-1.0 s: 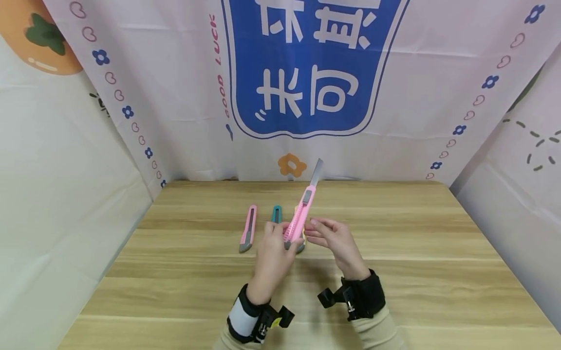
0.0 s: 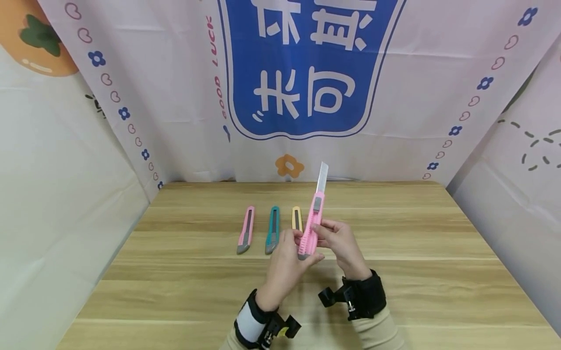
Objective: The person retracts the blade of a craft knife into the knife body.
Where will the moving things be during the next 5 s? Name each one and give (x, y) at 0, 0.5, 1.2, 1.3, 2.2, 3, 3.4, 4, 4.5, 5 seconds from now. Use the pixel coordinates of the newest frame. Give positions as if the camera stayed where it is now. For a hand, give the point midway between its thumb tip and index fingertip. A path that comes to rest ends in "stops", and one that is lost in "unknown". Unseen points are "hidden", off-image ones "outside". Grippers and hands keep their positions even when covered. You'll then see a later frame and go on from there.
large pink craft knife: (313, 221) (313, 222) (317, 221) (316, 221) (320, 240) stops
left hand: (305, 244) (302, 253) (307, 258) (307, 258) (309, 279) stops

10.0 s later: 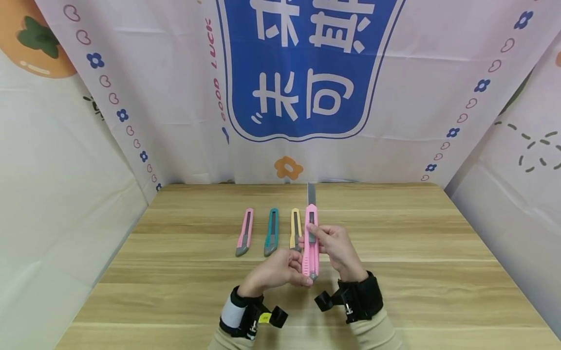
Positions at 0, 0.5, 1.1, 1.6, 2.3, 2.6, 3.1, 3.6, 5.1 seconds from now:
large pink craft knife: (310, 240) (313, 234) (323, 228) (317, 227) (314, 223) (311, 219) (310, 218) (310, 220) (306, 217)
left hand: (303, 278) (305, 269) (315, 259) (310, 257) (308, 250) (306, 246) (304, 246) stops
right hand: (297, 228) (301, 222) (311, 216) (307, 218) (303, 213) (300, 207) (298, 208) (299, 209) (295, 212)

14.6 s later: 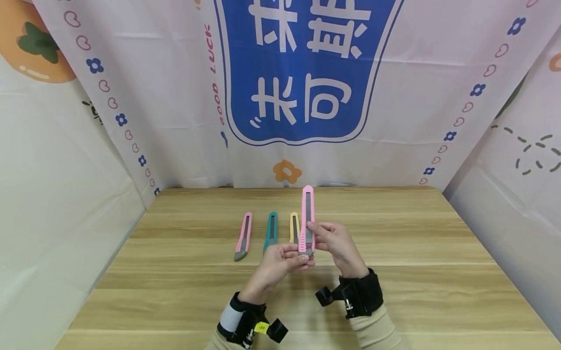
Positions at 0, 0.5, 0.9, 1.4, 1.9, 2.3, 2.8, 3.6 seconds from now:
large pink craft knife: (307, 222) (308, 222) (308, 223) (306, 222) (305, 221) (307, 220) (302, 222) (276, 213)
left hand: (301, 253) (300, 254) (301, 255) (300, 252) (298, 252) (294, 242) (293, 241) (265, 231)

